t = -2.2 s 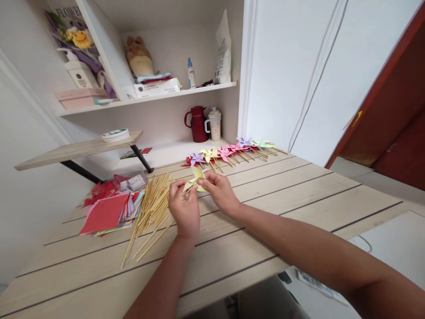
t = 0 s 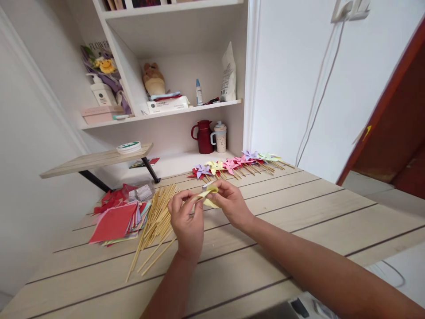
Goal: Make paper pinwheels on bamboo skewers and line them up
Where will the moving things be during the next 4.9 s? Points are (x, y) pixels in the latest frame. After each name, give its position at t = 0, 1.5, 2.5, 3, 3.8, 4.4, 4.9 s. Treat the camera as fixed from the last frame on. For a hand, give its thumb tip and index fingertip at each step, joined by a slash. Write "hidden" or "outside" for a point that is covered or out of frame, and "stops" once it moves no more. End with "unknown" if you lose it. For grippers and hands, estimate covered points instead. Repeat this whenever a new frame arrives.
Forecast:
yellow paper pinwheel: (209, 194) (213, 202) (209, 195) (215, 199) (213, 185) (221, 181) (221, 181)
left hand: (200, 198)/(203, 196) (199, 200)/(207, 197) (199, 195)/(200, 195) (200, 202)/(208, 197) (208, 199)/(199, 190) (184, 196)/(188, 193) (169, 202)/(172, 202)
right hand: (205, 196)/(209, 194) (209, 198)/(210, 198) (205, 197)/(206, 195) (211, 195)/(207, 198) (210, 188)/(210, 184) (219, 183)/(220, 178) (220, 184)/(220, 179)

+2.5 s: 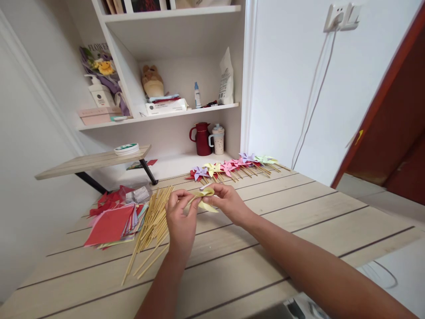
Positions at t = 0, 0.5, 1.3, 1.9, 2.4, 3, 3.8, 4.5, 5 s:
yellow paper pinwheel: (206, 198) (212, 202) (210, 187) (218, 183) (218, 183) (217, 183) (221, 178) (229, 170) (228, 171)
bamboo skewer: hidden hidden hidden hidden hidden hidden (195, 219) (223, 240) (220, 242)
bamboo skewer: (153, 261) (153, 261) (153, 261) (153, 261) (153, 261) (150, 260) (187, 260) (190, 280) (190, 280)
left hand: (197, 197)/(197, 197) (197, 204)/(205, 200) (205, 202)/(196, 192) (182, 199)/(186, 195) (166, 204)/(170, 204) (181, 210)/(181, 214) (185, 202)/(186, 206) (225, 217)/(226, 221) (199, 231)/(201, 238)
right hand: (202, 199)/(203, 197) (208, 198)/(204, 200) (207, 191)/(208, 186) (216, 185)/(217, 180) (217, 186)/(217, 181) (216, 187)/(216, 181) (220, 181)/(219, 177) (228, 173)/(230, 172) (226, 176)/(228, 172)

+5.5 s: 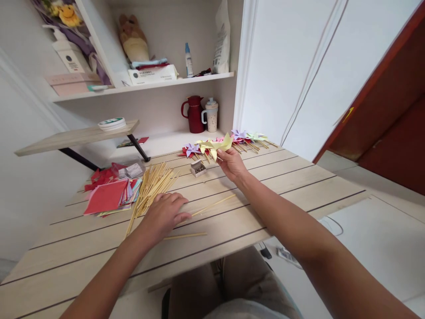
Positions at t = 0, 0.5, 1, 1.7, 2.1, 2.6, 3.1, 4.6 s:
yellow paper pinwheel: (218, 146) (221, 144) (223, 142) (217, 145) (215, 146) (215, 146) (224, 139) (200, 179)
bamboo skewer: (207, 207) (210, 202) (210, 202) (204, 182) (200, 184) (196, 186) (194, 175) (197, 167)
bamboo skewer: (181, 236) (169, 208) (160, 211) stops
left hand: (188, 216)/(189, 206) (162, 211)/(173, 207) (219, 204)/(225, 204) (212, 179)/(215, 180) (213, 180)/(217, 176) (211, 183)/(210, 170) (196, 175)/(200, 174) (195, 174)/(199, 178)
right hand: (216, 150)/(218, 148) (218, 148)/(221, 144) (220, 146)/(224, 143) (216, 148)/(220, 148) (214, 149)/(219, 151) (214, 149)/(218, 149) (219, 143)/(226, 144) (203, 172)/(200, 175)

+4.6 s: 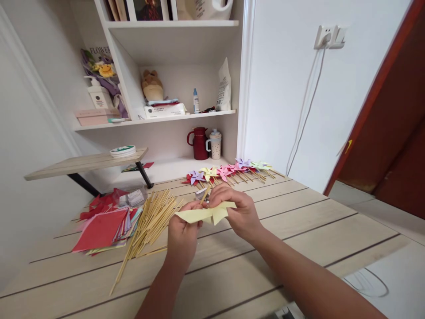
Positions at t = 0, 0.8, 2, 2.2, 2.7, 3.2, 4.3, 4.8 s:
yellow paper pinwheel: (209, 214) (212, 213) (212, 214) (211, 214) (211, 214) (211, 214) (208, 210) (211, 188)
bamboo skewer: (204, 198) (211, 205) (211, 205) (210, 205) (210, 205) (210, 205) (205, 201) (193, 193)
left hand: (204, 207)/(207, 212) (203, 213)/(212, 207) (201, 216)/(212, 207) (201, 216)/(212, 206) (201, 217)/(212, 207) (201, 217)/(211, 205) (197, 211)/(206, 200) (192, 201)/(196, 198)
right hand: (212, 206)/(210, 209) (216, 205)/(215, 208) (216, 205)/(215, 207) (216, 207)/(214, 208) (216, 207)/(214, 208) (216, 207)/(214, 209) (212, 204)/(214, 202) (209, 197)/(207, 188)

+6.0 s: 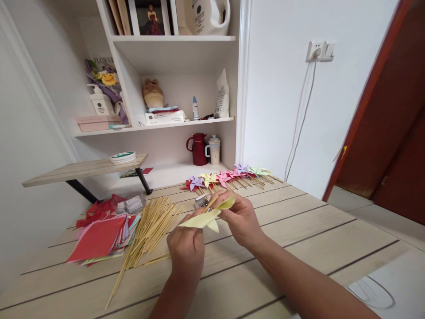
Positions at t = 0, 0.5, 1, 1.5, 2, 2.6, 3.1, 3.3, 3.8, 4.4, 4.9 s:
left hand: (199, 219)/(207, 206) (199, 220)/(207, 208) (200, 221)/(209, 211) (204, 218)/(211, 211) (205, 218)/(215, 219) (203, 219)/(212, 212) stops

